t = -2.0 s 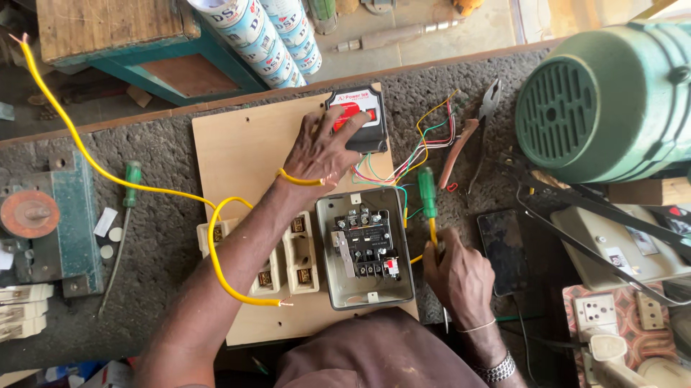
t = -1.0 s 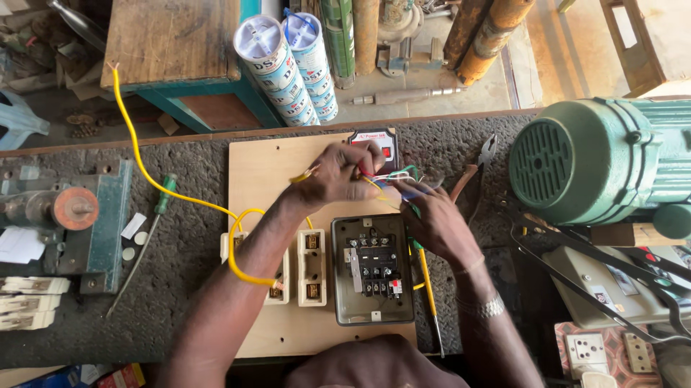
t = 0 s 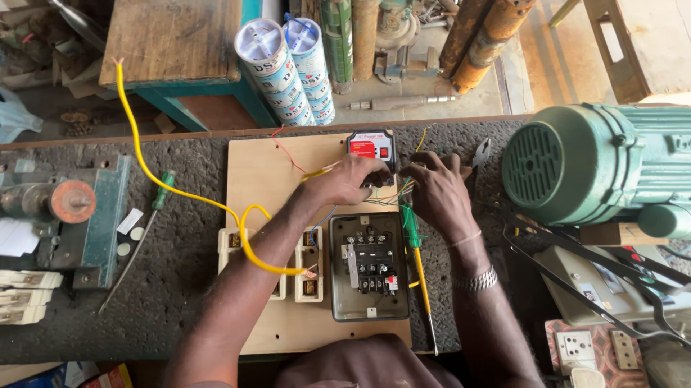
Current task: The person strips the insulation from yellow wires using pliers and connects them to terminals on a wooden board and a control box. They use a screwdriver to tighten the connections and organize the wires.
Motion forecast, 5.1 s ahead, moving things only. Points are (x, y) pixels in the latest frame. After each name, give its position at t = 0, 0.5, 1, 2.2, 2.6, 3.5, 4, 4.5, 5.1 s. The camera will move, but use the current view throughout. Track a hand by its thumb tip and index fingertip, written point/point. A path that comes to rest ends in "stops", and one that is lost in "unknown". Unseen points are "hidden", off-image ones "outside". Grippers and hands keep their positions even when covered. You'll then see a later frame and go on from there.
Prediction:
thin green wire: (397, 194) (398, 198) (378, 199) (391, 218) (422, 165) (369, 192) (436, 147) (450, 170) (436, 177)
thin white wires: (402, 190) (402, 193) (410, 190) (385, 212) (406, 164) (340, 137) (303, 135) (329, 163) (363, 166)
thin red and yellow wires: (294, 162) (331, 149) (296, 181) (353, 138) stops
left hand: (370, 189)/(387, 173) (380, 197)/(393, 186) (278, 165)/(236, 119) (363, 206)/(375, 190) (374, 182)/(373, 177) (325, 101)/(334, 100) (261, 88)/(272, 74) (307, 117)/(307, 108) (387, 168)/(372, 165)
right hand: (413, 183)/(402, 172) (405, 178)/(399, 175) (398, 191)/(395, 181) (425, 255)/(417, 239) (494, 157)/(487, 152) (358, 204)/(355, 185) (453, 156)/(445, 157) (548, 138)/(542, 141) (477, 165)/(475, 157)

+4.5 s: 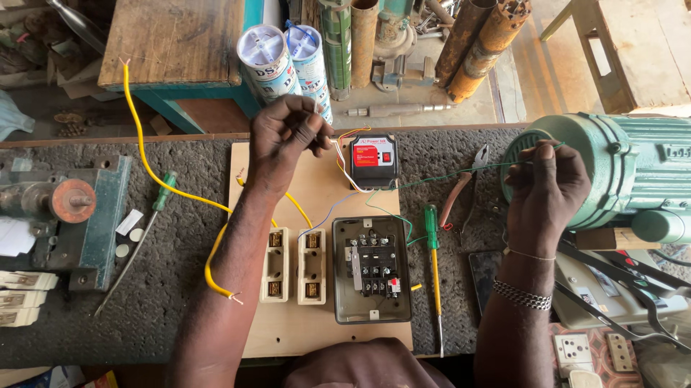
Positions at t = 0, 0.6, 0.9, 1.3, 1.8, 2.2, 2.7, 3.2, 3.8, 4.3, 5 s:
pliers with pinkish handle: (470, 180) (470, 180) (470, 180) (470, 180) (482, 168) (482, 164) (471, 197) (557, 232) (478, 180) (486, 182) (453, 195)
thin green wire: (453, 175) (444, 179) (428, 173) (421, 160) (390, 175) (424, 178) (447, 183) (446, 205) (434, 175) (407, 164) (430, 166)
thin white wires: (340, 162) (372, 166) (387, 168) (388, 174) (388, 183) (434, 190) (436, 183) (438, 177) (434, 184) (432, 189) (432, 189)
left hand: (318, 117)/(318, 108) (396, 168)/(382, 165) (414, 178)/(402, 156) (410, 180)/(416, 177) (381, 175)/(385, 166) (415, 178)/(420, 175) (440, 184)/(445, 178) (442, 206)/(436, 200) (437, 185)/(439, 197) (415, 169)/(409, 169) (419, 176)/(427, 173)
right hand: (549, 145)/(543, 148) (484, 168)/(482, 160) (462, 175)/(462, 168) (515, 213)/(513, 205) (435, 191)/(464, 175) (459, 173)/(466, 177) (452, 273)/(439, 236) (469, 244)/(474, 235) (437, 190)/(439, 186) (452, 206)/(458, 208) (442, 253)/(435, 225)

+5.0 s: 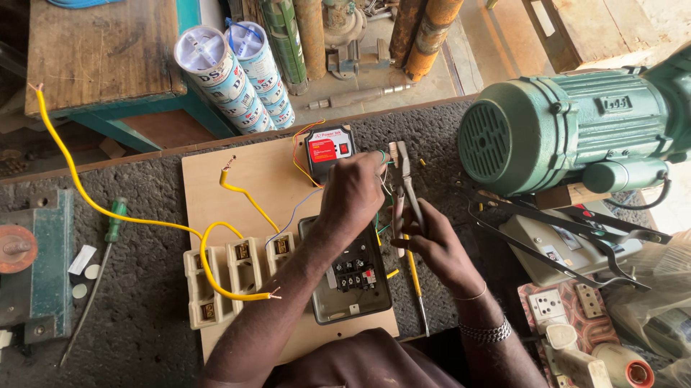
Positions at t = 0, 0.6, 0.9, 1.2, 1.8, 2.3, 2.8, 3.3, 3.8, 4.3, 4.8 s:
pliers with pinkish handle: (404, 185) (400, 181) (401, 180) (401, 181) (402, 180) (397, 181) (426, 171) (425, 181) (412, 189) stops
thin green wire: (383, 157) (384, 154) (376, 158) (381, 159) (379, 156) (375, 152) (366, 166) (375, 174) (378, 194) (352, 206) (309, 215)
left hand: (373, 169)/(381, 165) (381, 170)/(382, 167) (388, 157)/(382, 152) (387, 162)/(380, 159) (377, 166)/(375, 163) (374, 168)/(370, 168) (390, 160)/(359, 180) (383, 184)/(382, 180) (384, 206)/(387, 195) (365, 222)/(373, 209) (290, 237)/(290, 225)
right hand: (408, 242)/(397, 215) (399, 229)/(404, 220) (399, 233)/(398, 218) (402, 228)/(397, 219) (406, 228)/(397, 214) (402, 226)/(403, 218) (403, 229)/(397, 209) (415, 204)/(435, 176) (405, 194)/(406, 192) (361, 236)/(373, 201) (361, 203)/(360, 197)

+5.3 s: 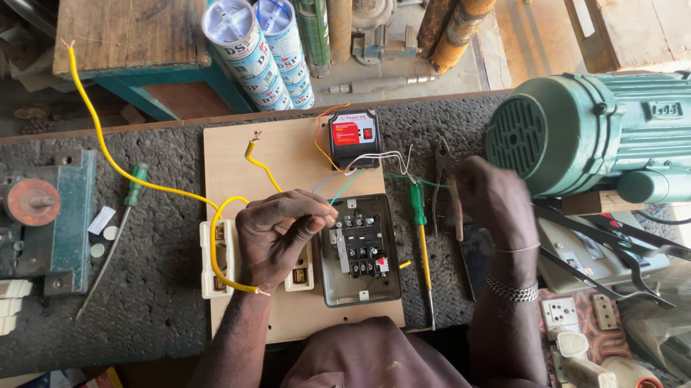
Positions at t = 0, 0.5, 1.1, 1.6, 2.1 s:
thin green wire: (343, 189) (360, 186) (388, 177) stops
thin black wire: (426, 180) (393, 145) (447, 186) (442, 227) (434, 230)
left hand: (323, 220)/(325, 213) (351, 219)/(357, 209) (388, 210)/(396, 192) (430, 230)/(434, 218) (431, 236)/(429, 224)
right hand: (459, 182)/(458, 178) (408, 160)/(410, 155) (520, 209)/(505, 198) (446, 232)/(451, 222) (434, 234)/(435, 230)

